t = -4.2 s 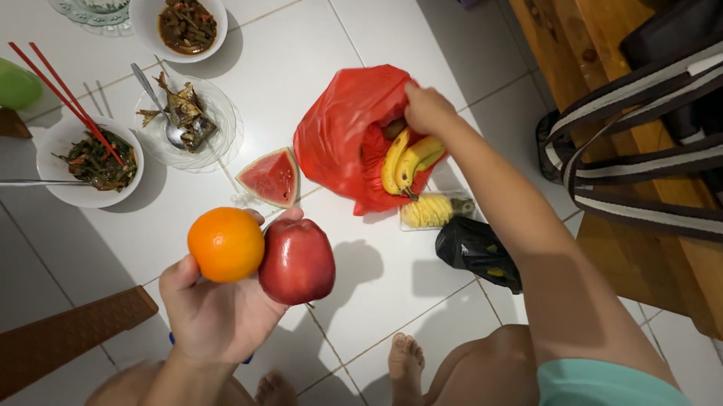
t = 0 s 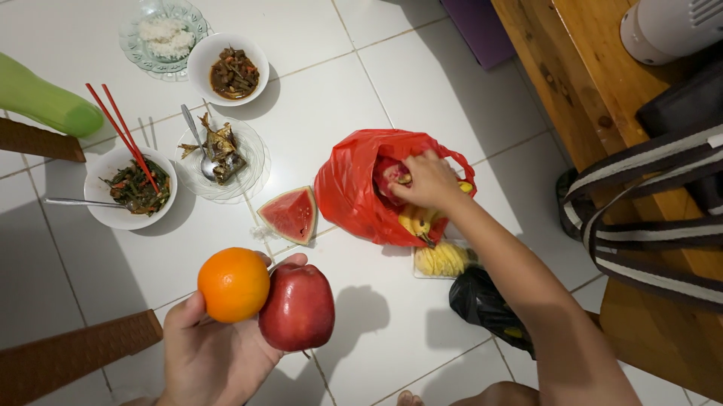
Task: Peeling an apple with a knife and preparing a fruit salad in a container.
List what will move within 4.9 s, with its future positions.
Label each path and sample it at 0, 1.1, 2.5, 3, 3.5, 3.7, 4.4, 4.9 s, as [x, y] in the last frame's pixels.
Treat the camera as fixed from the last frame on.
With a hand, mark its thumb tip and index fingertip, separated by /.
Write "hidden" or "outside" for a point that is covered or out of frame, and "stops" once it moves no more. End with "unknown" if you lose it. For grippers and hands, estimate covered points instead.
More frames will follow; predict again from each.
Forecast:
red apple: [297, 307] [292, 303] outside hidden hidden hidden hidden hidden
orange: [234, 284] [228, 280] outside hidden hidden hidden hidden hidden
red plastic bag: [378, 186] [380, 190] [435, 121] stops
pink dragon fruit: [392, 180] [377, 181] [377, 181] hidden hidden hidden hidden hidden
left hand: [193, 292]/[268, 260] [189, 286]/[266, 252] outside unknown
right hand: [392, 192]/[406, 170] [412, 177]/[410, 170] [323, 390]/[304, 317] unknown

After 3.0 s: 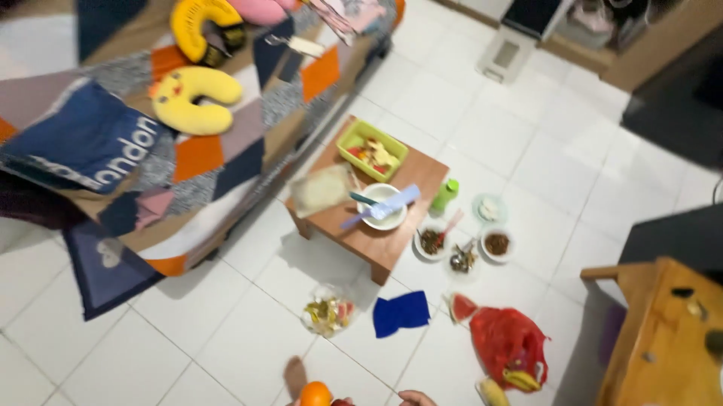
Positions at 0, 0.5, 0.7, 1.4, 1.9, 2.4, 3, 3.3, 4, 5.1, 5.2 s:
red apple: [376, 365] outside [222, 404] [256, 204] [288, 200] [314, 198] [308, 200] stops
orange: [352, 355] outside [180, 405] [245, 197] [283, 199] [289, 204] [289, 204] [296, 202] [288, 201] stops

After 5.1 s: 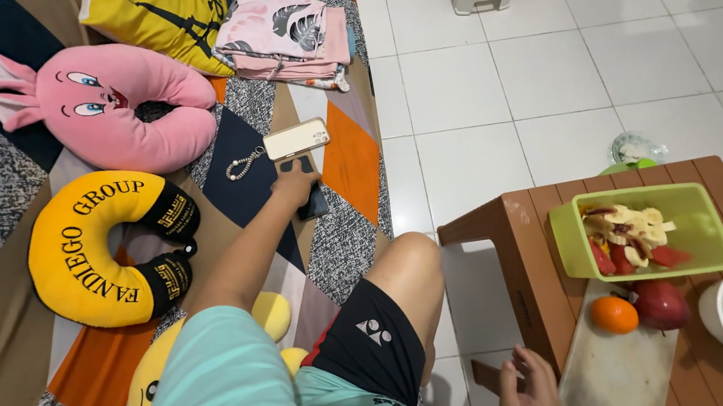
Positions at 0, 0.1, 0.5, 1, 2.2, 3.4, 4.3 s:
red apple: [660, 304] [660, 304] [660, 304] [660, 304] [660, 304] [660, 304] [660, 323]
left hand: [299, 192]/[320, 177] [298, 192]/[321, 178] [312, 191]/[330, 168] [507, 316]/[522, 303] [504, 340]/[514, 333] [622, 317]/[638, 295] [628, 307]/[651, 296]
right hand: [509, 363]/[519, 349] [508, 359]/[517, 346] [514, 360]/[525, 347] [535, 365]/[547, 352] outside [635, 332]/[658, 325] [650, 335]/[690, 326]

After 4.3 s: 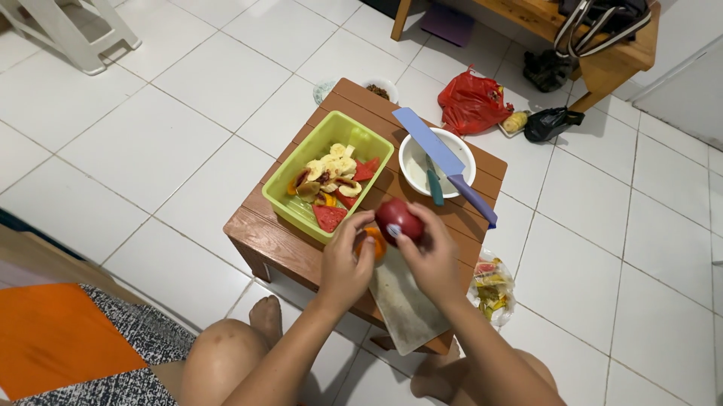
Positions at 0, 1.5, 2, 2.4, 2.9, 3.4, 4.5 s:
red apple: [399, 222] [428, 265] [422, 257] stops
small white fruit sticker: [394, 230] [435, 277] [436, 272] [434, 271] [434, 269] [435, 266] hidden
left hand: [370, 237]/[373, 217] [425, 257]/[419, 232] [436, 259]/[422, 231] [436, 258]/[422, 230] [436, 259]/[423, 231] [428, 255]/[414, 231] [438, 263]/[421, 238]
right hand: [401, 237]/[410, 208] [444, 288]/[451, 264] [441, 277]/[445, 263] stops

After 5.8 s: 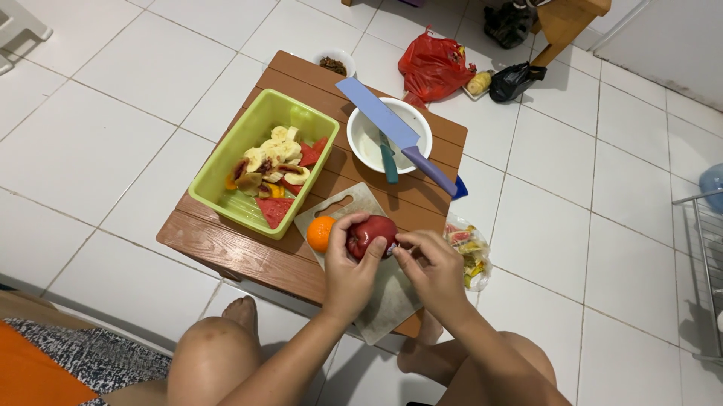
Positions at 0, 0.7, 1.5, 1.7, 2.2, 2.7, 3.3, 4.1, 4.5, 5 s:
left hand: [382, 239]/[366, 216] [384, 241]/[367, 224] [380, 236]/[366, 220] [377, 235]/[365, 220] [381, 237]/[368, 222] [372, 231]/[364, 222] [374, 230]/[369, 224] [376, 233]/[369, 220] [398, 253]/[374, 223] [387, 247]/[369, 222]
right hand: [395, 253]/[398, 238] [395, 257]/[395, 249] [394, 253]/[398, 246] [394, 252]/[397, 237] [395, 250]/[398, 244] [393, 252]/[398, 246] [392, 251]/[393, 242] [469, 220]/[468, 210] [510, 234]/[508, 230] [484, 251]/[483, 248]

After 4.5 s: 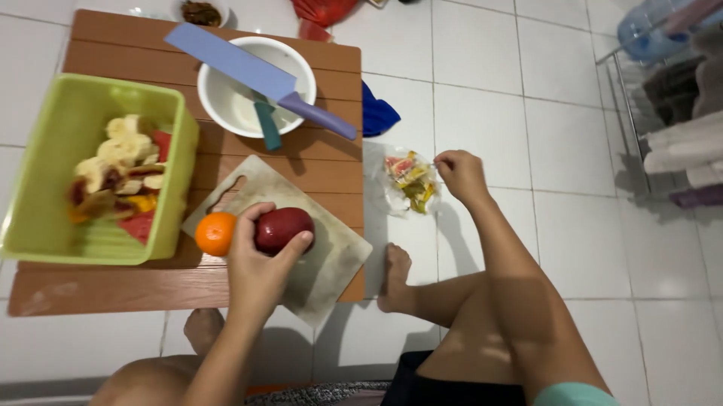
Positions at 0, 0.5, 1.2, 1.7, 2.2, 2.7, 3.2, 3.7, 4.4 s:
red apple: [284, 231] [284, 227] [295, 221] [293, 245] [291, 245] [298, 234] [281, 233] [269, 240] [278, 232]
small teal-handled knife: [265, 120] [265, 120] [265, 120] [265, 120] [265, 120] [265, 120] [265, 120] [254, 122] [252, 127]
left hand: [308, 235]/[273, 208] [299, 230]/[273, 205] [244, 213]/[294, 203] [249, 236]/[294, 224] [269, 244]/[283, 220] [298, 264]/[274, 210] [264, 235]/[266, 216] [233, 241]/[258, 219] [235, 231]/[270, 212]
right hand: [440, 162]/[438, 159] [427, 181]/[426, 179] [455, 94]/[455, 86] [332, 224]/[324, 202] [327, 239]/[322, 228] [340, 236]/[336, 218] [311, 196]/[307, 177] [256, 139]/[263, 128] [272, 128]/[282, 117]

